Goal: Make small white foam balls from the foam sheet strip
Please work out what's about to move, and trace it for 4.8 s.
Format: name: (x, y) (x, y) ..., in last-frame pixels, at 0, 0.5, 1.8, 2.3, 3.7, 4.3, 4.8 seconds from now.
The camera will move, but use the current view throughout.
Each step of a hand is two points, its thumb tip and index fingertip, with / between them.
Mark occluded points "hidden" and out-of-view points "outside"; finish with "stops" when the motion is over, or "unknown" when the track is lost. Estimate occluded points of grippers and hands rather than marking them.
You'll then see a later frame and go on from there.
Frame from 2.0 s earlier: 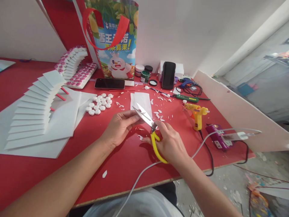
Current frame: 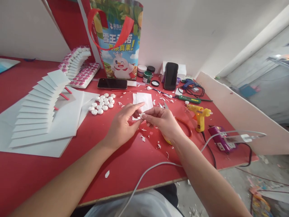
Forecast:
small white foam ball: (143, 116) (144, 116) (147, 121) (151, 127) hidden hidden hidden
left hand: (145, 119)/(147, 104) (145, 117)/(145, 106) (147, 122)/(151, 111) (150, 127)/(155, 118) (111, 112)/(116, 113) (70, 141)/(81, 122) (137, 126)/(129, 109)
right hand: (141, 115)/(144, 116) (144, 116)/(147, 118) (149, 110)/(149, 112) (157, 104)/(157, 110) (159, 103)/(161, 110) (107, 178)/(88, 164) (140, 135)/(146, 117)

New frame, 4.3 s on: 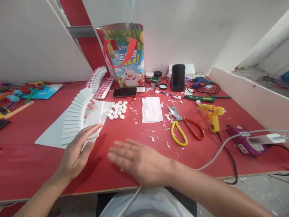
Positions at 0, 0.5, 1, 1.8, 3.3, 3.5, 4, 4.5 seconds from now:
white tissue sheet: (153, 109) (153, 109) (153, 109) (154, 108) (153, 98) (158, 91) (181, 85) (178, 87)
stack of white tissue sheets: (144, 110) (144, 110) (144, 110) (148, 109) (152, 103) (157, 99) (177, 98) (174, 100)
left hand: (94, 140)/(101, 125) (145, 128)/(139, 113) (149, 111)/(148, 106) (157, 134)/(142, 116) (140, 118)/(143, 118) (143, 103)/(139, 98) (160, 109)/(153, 101) (167, 107)/(168, 101)
right hand: (121, 170)/(107, 158) (149, 136)/(154, 120) (158, 128)/(159, 117) (158, 114)/(160, 112) (154, 102)/(154, 101) (163, 95)/(162, 98) (182, 90)/(180, 92) (180, 92)/(179, 94)

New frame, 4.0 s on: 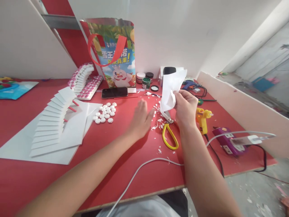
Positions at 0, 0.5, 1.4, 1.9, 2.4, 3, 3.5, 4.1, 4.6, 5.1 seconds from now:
white tissue sheet: (172, 87) (169, 89) (136, 118) (136, 118) (136, 118) (136, 118) (136, 118) (136, 118) (136, 114) (143, 107)
stack of white tissue sheets: (168, 101) (166, 103) (131, 108) stops
left hand: (151, 112)/(144, 102) (159, 110)/(159, 104) (133, 117)/(132, 104) (142, 126)/(135, 119) (136, 117)/(137, 109) (129, 112)/(131, 110) (131, 112)/(130, 110) (124, 108)/(120, 122) (131, 113)/(130, 115) (127, 119)/(127, 120)
right hand: (173, 93)/(171, 95) (171, 94)/(170, 97) (142, 105)/(148, 111) (146, 103)/(155, 111) (141, 110)/(142, 113) (138, 117)/(126, 115) (140, 117)/(127, 115) (132, 130)/(135, 126) (138, 122)/(140, 125) (152, 99)/(154, 103)

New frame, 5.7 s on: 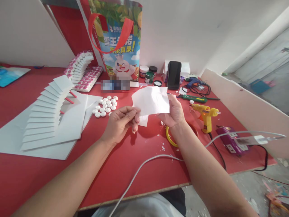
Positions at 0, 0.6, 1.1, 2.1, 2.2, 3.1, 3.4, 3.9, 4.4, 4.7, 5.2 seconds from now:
white tissue sheet: (151, 101) (151, 99) (153, 123) (144, 120) (144, 120) (152, 121) (154, 124) (152, 125) (153, 127) stops
left hand: (138, 111)/(139, 112) (137, 107)/(137, 108) (141, 116)/(139, 120) (139, 113)/(137, 117) (139, 113)/(137, 117) (134, 111)/(139, 110) (136, 113)/(143, 113) (132, 113)/(143, 106) (136, 108)/(142, 112) (142, 114)/(142, 117) (141, 116)/(144, 113)
right hand: (162, 93)/(158, 94) (166, 93)/(162, 94) (156, 96)/(160, 98) (157, 98)/(156, 95) (155, 97)/(154, 97) (151, 109)/(146, 105) (149, 101)/(143, 108) (144, 114)/(148, 116) (145, 116)/(150, 117) (144, 117)/(151, 117) (145, 119)/(144, 115)

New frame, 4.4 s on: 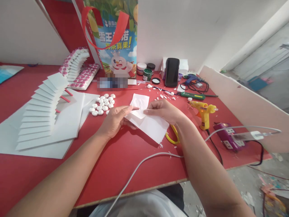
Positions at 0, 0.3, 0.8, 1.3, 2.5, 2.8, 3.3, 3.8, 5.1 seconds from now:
white tissue sheet: (149, 123) (150, 123) (149, 122) (154, 128) (153, 128) (154, 129) (157, 130) (159, 131) (137, 118)
left hand: (133, 105)/(140, 110) (139, 112)/(140, 115) (139, 114)/(142, 111) (138, 118)/(140, 123) (140, 113)/(137, 115) (140, 112)/(137, 115) (142, 115)/(140, 113) (135, 113)/(138, 117) (137, 120)/(133, 124)
right hand: (142, 114)/(148, 115) (142, 114)/(149, 115) (143, 116)/(142, 112) (142, 115)/(134, 115) (134, 112)/(136, 118) (134, 113)/(137, 120) (135, 116)/(140, 122) (136, 116)/(139, 121) (139, 120)/(144, 125)

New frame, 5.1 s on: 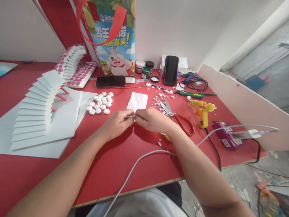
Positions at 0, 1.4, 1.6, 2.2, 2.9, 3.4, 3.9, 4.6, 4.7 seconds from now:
white tissue sheet: (135, 117) (159, 131) (157, 131) (134, 116) (149, 134) (150, 130) (148, 131) (149, 127) (149, 127)
left hand: (135, 119)/(131, 123) (135, 114)/(130, 121) (135, 112)/(130, 120) (129, 114)/(126, 117) (135, 113)/(128, 120) (129, 115)/(132, 119) (135, 110)/(138, 114) stops
right hand: (137, 118)/(142, 123) (138, 115)/(141, 121) (138, 114)/(139, 120) (135, 114)/(135, 118) (138, 112)/(139, 118) (136, 112)/(139, 116) (138, 111)/(138, 117) (133, 110)/(139, 112) (132, 108)/(141, 111)

